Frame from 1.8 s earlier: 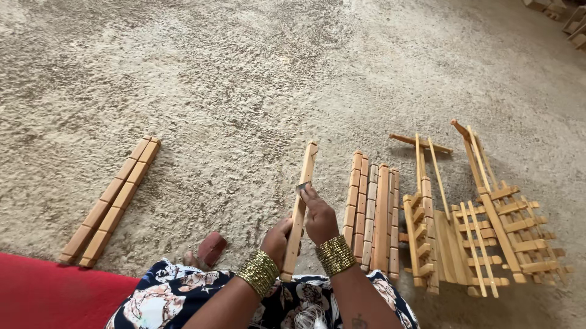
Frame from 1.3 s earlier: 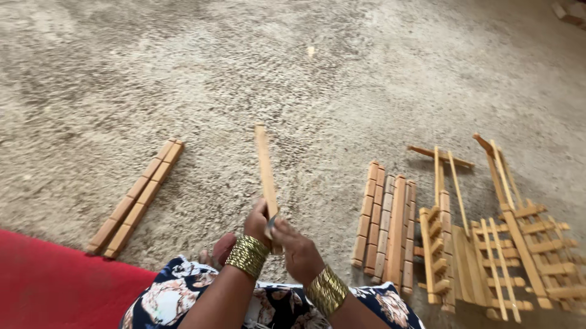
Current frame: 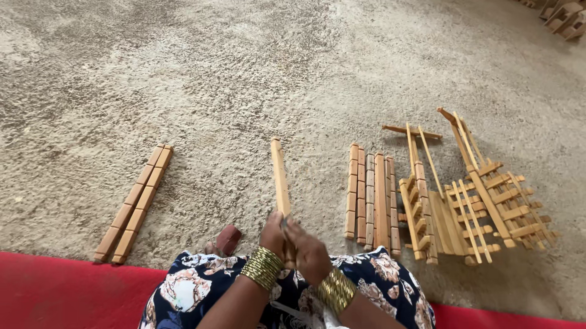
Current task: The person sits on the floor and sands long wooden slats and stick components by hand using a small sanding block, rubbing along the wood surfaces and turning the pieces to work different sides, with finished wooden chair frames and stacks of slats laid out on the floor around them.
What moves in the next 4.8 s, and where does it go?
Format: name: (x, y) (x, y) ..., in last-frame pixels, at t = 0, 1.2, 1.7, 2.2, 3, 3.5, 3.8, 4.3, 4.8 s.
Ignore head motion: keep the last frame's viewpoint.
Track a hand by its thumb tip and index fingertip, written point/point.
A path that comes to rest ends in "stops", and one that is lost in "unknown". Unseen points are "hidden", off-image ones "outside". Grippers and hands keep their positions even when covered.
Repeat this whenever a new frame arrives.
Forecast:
long pale wooden slat: (283, 198) (308, 206) (280, 187) (283, 183) (267, 175) (315, 201) (272, 183) (317, 203) (298, 188)
small dark sandpaper piece: (285, 222) (310, 193) (282, 213) (282, 213) (273, 224) (319, 189) (273, 223) (321, 186) (297, 198)
left hand: (279, 214)/(292, 215) (299, 220)/(305, 215) (275, 202)/(288, 198) (283, 202)/(291, 196) (260, 195)/(265, 184) (304, 219)/(315, 229) (265, 197)/(279, 201) (305, 215)/(314, 226) (292, 212)/(300, 211)
right hand: (299, 238)/(287, 226) (319, 207)/(310, 200) (293, 224)/(284, 221) (297, 222)/(284, 218) (291, 237)/(278, 230) (327, 207)/(318, 198) (295, 234)/(279, 230) (332, 201)/(320, 194) (303, 207)/(296, 205)

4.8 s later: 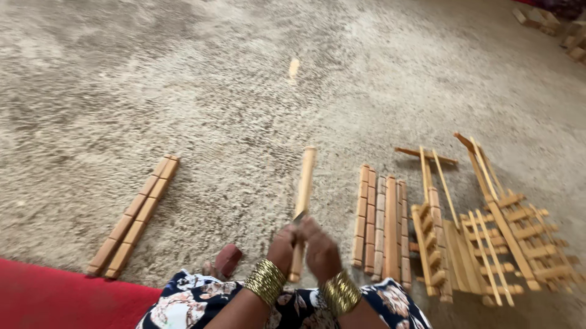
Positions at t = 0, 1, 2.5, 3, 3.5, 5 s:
long pale wooden slat: (302, 208) (328, 231) (315, 220) (287, 216) (282, 209) (287, 213)
small dark sandpaper piece: (300, 218) (340, 203) (318, 209) (284, 234) (272, 238) (280, 227)
left hand: (294, 233)/(303, 232) (313, 245)/(324, 255) (309, 242)/(311, 231) (278, 217)/(289, 220) (272, 217)/(285, 221) (279, 222)/(291, 226)
right hand: (306, 229)/(299, 227) (348, 219)/(337, 220) (327, 227)/(318, 213) (298, 256)/(285, 241) (291, 251)/(275, 250) (293, 236)/(281, 237)

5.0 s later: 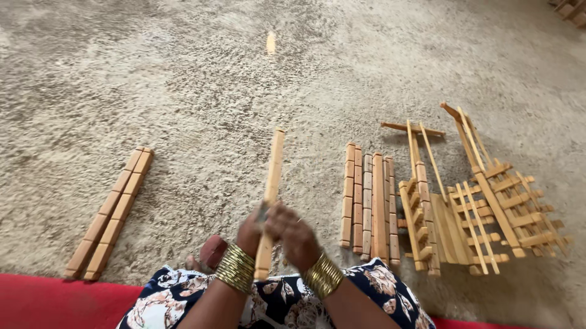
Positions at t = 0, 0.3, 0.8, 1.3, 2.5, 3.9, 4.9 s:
long pale wooden slat: (271, 197) (254, 193) (255, 194) (291, 219) (249, 197) (252, 200) (258, 194)
small dark sandpaper piece: (263, 213) (249, 236) (244, 235) (293, 192) (249, 234) (244, 239) (268, 217)
left hand: (264, 207)/(276, 211) (249, 202)/(260, 207) (251, 200)/(264, 206) (283, 222)/(294, 235) (243, 201)/(255, 194) (243, 202)/(258, 203) (261, 206)/(273, 209)
right hand: (278, 221)/(265, 223) (268, 235)/(251, 243) (268, 242)/(253, 242) (306, 202)/(294, 199) (268, 242)/(258, 241) (263, 249)/(254, 250) (275, 223)/(267, 215)

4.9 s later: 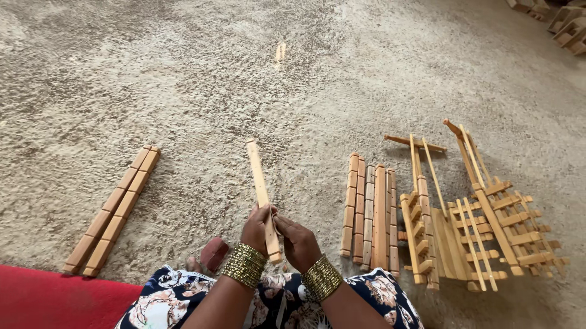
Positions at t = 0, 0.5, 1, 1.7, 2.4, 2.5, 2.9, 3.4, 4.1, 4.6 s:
long pale wooden slat: (263, 196) (226, 200) (228, 192) (244, 192) (279, 198) (284, 202) (270, 197) (310, 223) (327, 226) (324, 247)
small dark sandpaper piece: (273, 220) (270, 231) (267, 227) (269, 230) (285, 213) (290, 213) (277, 220) (326, 186) (352, 180) (363, 186)
left hand: (265, 209)/(276, 213) (238, 199)/(235, 199) (247, 198)/(239, 192) (246, 201)/(253, 199) (267, 206)/(286, 209) (274, 208)/(292, 215) (255, 204)/(276, 209) (298, 230)/(308, 242) (312, 237)/(319, 255) (317, 245)/(324, 260)
right hand: (279, 226)/(271, 218) (279, 243)/(270, 227) (278, 248)/(268, 233) (275, 249)/(267, 237) (289, 232)/(280, 225) (291, 229)/(284, 218) (282, 239)/(277, 223) (327, 201)/(319, 193) (348, 195)/(351, 180) (362, 188)/(362, 180)

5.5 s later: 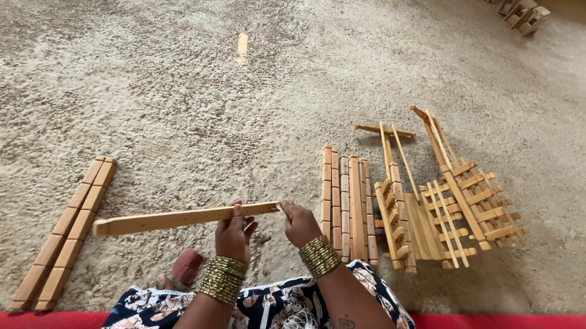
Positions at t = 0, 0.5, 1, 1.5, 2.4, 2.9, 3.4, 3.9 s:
long pale wooden slat: (197, 217) (193, 227) (192, 227) (197, 223) (193, 221) (196, 223) (183, 235) (179, 230)
left hand: (237, 208)/(243, 202) (230, 209)/(235, 203) (232, 210)/(236, 204) (237, 211)/(242, 205) (239, 209)/(232, 203) (240, 216)/(232, 206) (238, 227)/(230, 213) (233, 224)/(227, 215)
right hand: (289, 215)/(280, 201) (288, 209)/(277, 195) (288, 208)/(279, 193) (286, 208)/(276, 195) (288, 206)/(277, 191) (287, 205)/(276, 194) (277, 217)/(264, 203) (276, 216)/(265, 204)

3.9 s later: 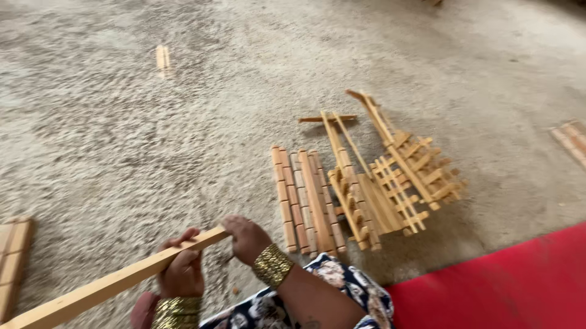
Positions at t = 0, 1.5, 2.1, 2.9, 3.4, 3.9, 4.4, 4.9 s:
long pale wooden slat: (128, 276) (136, 268) (125, 265) (129, 264) (129, 269) (142, 272) (144, 273) (123, 273)
small dark sandpaper piece: hidden hidden hidden (226, 213) (216, 224) (214, 230) (213, 232) (222, 220)
left hand: (190, 251)/(180, 244) (190, 247)/(169, 242) (181, 248)/(160, 242) (176, 246)/(156, 239) (168, 248)/(158, 244) (169, 242)/(165, 240) (184, 248)/(167, 246) (170, 251)/(155, 248)
right hand: (236, 230)/(223, 221) (232, 225)/(219, 218) (220, 226)/(214, 221) (238, 221)/(225, 204) (225, 226)/(212, 216) (212, 252)/(199, 244) (198, 252)/(191, 246) (232, 226)/(220, 214)

